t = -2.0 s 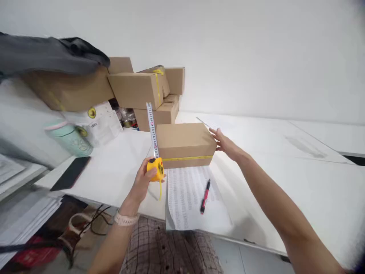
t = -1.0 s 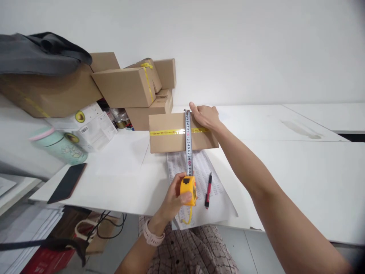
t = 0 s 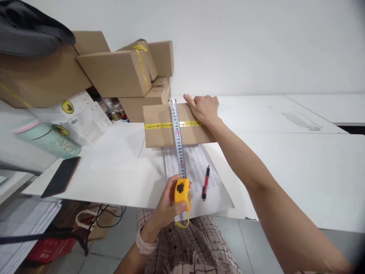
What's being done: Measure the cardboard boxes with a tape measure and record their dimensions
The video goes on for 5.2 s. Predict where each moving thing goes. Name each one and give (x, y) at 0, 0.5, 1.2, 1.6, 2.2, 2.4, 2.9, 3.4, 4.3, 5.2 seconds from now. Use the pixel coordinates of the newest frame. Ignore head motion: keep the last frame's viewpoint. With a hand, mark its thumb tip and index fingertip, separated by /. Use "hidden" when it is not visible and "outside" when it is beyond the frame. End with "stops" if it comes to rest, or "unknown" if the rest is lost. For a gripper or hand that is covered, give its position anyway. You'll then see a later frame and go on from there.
yellow tape measure: (182, 193) (184, 204) (187, 202) (181, 174) (179, 170) stops
cardboard box with yellow tape stripe: (179, 125) (176, 137) stops
red and black pen: (206, 183) (206, 183) (206, 183) (210, 184) (223, 203) (210, 197) (218, 202) (219, 200) (220, 201) (222, 199)
left hand: (188, 204)/(182, 179) (189, 220)/(185, 189) (191, 219)/(178, 180) (180, 182)/(183, 166) (194, 218)/(196, 208) (196, 213)/(197, 205) (194, 213)/(196, 208) stops
right hand: (185, 94)/(192, 106) (211, 124)/(199, 127) (197, 180)/(192, 178) (209, 181)/(209, 173) (211, 202)/(212, 196) (206, 189)/(198, 192) (194, 193)/(199, 195) (195, 191)/(203, 201) stops

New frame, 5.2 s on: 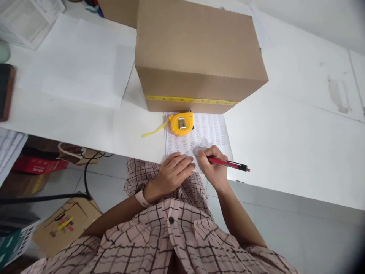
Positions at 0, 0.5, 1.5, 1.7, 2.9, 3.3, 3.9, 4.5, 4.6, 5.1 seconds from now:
yellow tape measure: (181, 123) (181, 123) (181, 123) (181, 123) outside (83, 12) (97, 10) (214, 162) (220, 165) (227, 155)
red and black pen: (225, 163) (225, 163) (227, 156) (220, 146) stops
left hand: (192, 171)/(195, 167) (192, 170)/(194, 167) (192, 170)/(194, 167) (189, 155)/(190, 148) outside outside/(91, 1) outside (239, 177)/(224, 142) (243, 167)/(225, 139) (250, 151)/(232, 137)
right hand: (200, 150)/(207, 161) (200, 151)/(207, 160) (215, 142)/(216, 143) (219, 139)/(215, 135) (280, 17)/(284, 35) (246, 33)/(251, 45) (245, 34)/(251, 51) outside/(207, 4) outside/(208, 12) outside/(211, 18)

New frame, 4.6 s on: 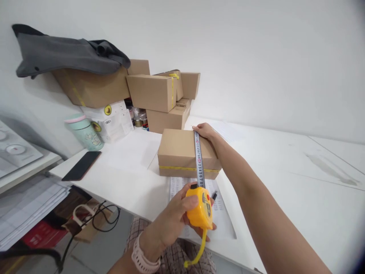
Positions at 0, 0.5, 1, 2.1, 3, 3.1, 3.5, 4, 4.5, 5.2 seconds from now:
yellow tape measure: (200, 207) (207, 203) (157, 179) (194, 199) (196, 206) (192, 209) (185, 223) (188, 228) (185, 214) (189, 188)
cardboard box with yellow tape stripe: (189, 153) (189, 153) (189, 153) (192, 136) (192, 136) (191, 138) (192, 151) stops
red and black pen: (213, 198) (213, 198) (213, 198) (213, 198) (213, 198) (213, 198) (213, 198) (213, 198) (213, 198) (218, 211)
left hand: (199, 197)/(203, 191) (208, 194)/(210, 192) (166, 184)/(156, 167) (200, 201)/(195, 186) (202, 213)/(195, 192) (196, 216)/(192, 193) (190, 242)/(187, 207) (192, 251)/(191, 213) (188, 234)/(181, 194) (186, 197)/(193, 187)
right hand: (192, 127)/(196, 132) (191, 128)/(198, 134) (229, 124)/(217, 133) (203, 107)/(202, 119) (198, 113)/(203, 122) (198, 112)/(203, 123) (203, 132)/(206, 135) (253, 129)/(221, 130) (207, 179)/(211, 186) (216, 204)/(212, 199)

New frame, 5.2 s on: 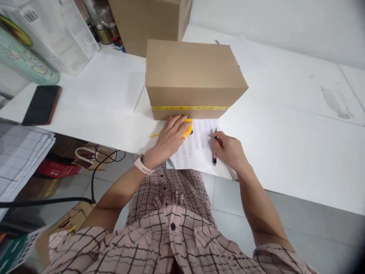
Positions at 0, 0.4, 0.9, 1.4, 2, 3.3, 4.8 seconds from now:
red and black pen: (215, 147) (229, 161) (219, 156) (217, 165) (216, 163) (218, 162) (220, 161)
left hand: (183, 137)/(191, 127) (187, 173)/(191, 166) (187, 168)/(191, 166) stops
right hand: (214, 141)/(210, 137) (210, 153)/(210, 154) (196, 152)/(196, 154) (194, 155)/(199, 162) (192, 155)/(198, 161) (194, 154)/(199, 160) (197, 153)/(201, 159)

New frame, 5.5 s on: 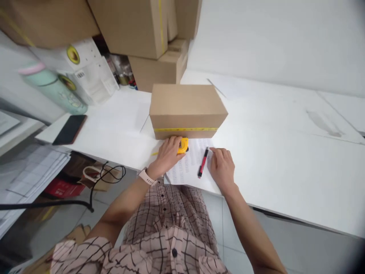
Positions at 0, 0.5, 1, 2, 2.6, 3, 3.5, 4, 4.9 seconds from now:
yellow tape measure: (182, 145) (179, 134) (123, 96) (157, 150) (202, 172) (176, 162) (144, 121) (187, 148) (198, 170)
cardboard box with yellow tape stripe: (187, 110) (187, 110) (187, 110) (187, 110) (187, 110) (187, 110) (187, 111) (189, 97) (188, 97)
left hand: (183, 154)/(183, 140) (181, 136)/(181, 123) (122, 88)/(121, 90) (163, 148)/(167, 135) (204, 161)/(204, 148) (177, 156)/(178, 144) (144, 113)/(143, 108) (193, 145)/(186, 134) (205, 175)/(198, 159)
right hand: (215, 156)/(209, 149) (216, 128)/(217, 135) (219, 94)/(224, 95) (214, 65)/(213, 76) (185, 84)/(189, 88) (208, 55)/(200, 72) (221, 81)/(213, 90) (209, 54)/(204, 76) (200, 60)/(204, 75)

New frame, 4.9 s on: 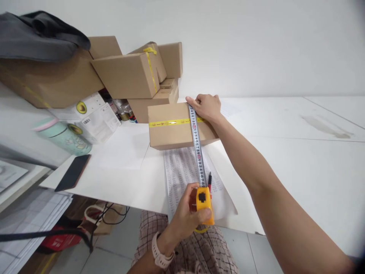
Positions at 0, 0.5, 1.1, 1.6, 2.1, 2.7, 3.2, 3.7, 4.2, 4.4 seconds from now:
yellow tape measure: (204, 205) (190, 215) (194, 219) (193, 212) (180, 177) (176, 173) stops
cardboard box with yellow tape stripe: (182, 126) (179, 142) (181, 139) stops
red and black pen: (209, 183) (209, 183) (209, 183) (209, 183) (211, 190) (221, 202) (217, 208) (219, 203) stops
left hand: (212, 212)/(203, 190) (197, 229)/(189, 198) (201, 241)/(197, 204) (199, 231)/(185, 192) (182, 186)/(178, 168) (192, 211)/(183, 183) (195, 226)/(189, 200) (192, 219)/(192, 213) (189, 211)/(190, 214) (188, 213)/(189, 213)
right hand: (187, 97)/(194, 106) (191, 121)/(196, 120) (218, 100)/(217, 108) (192, 185)/(202, 195) (207, 186)/(209, 179) (211, 198)/(216, 196) (197, 198)/(196, 197) (197, 197)/(202, 201) stops

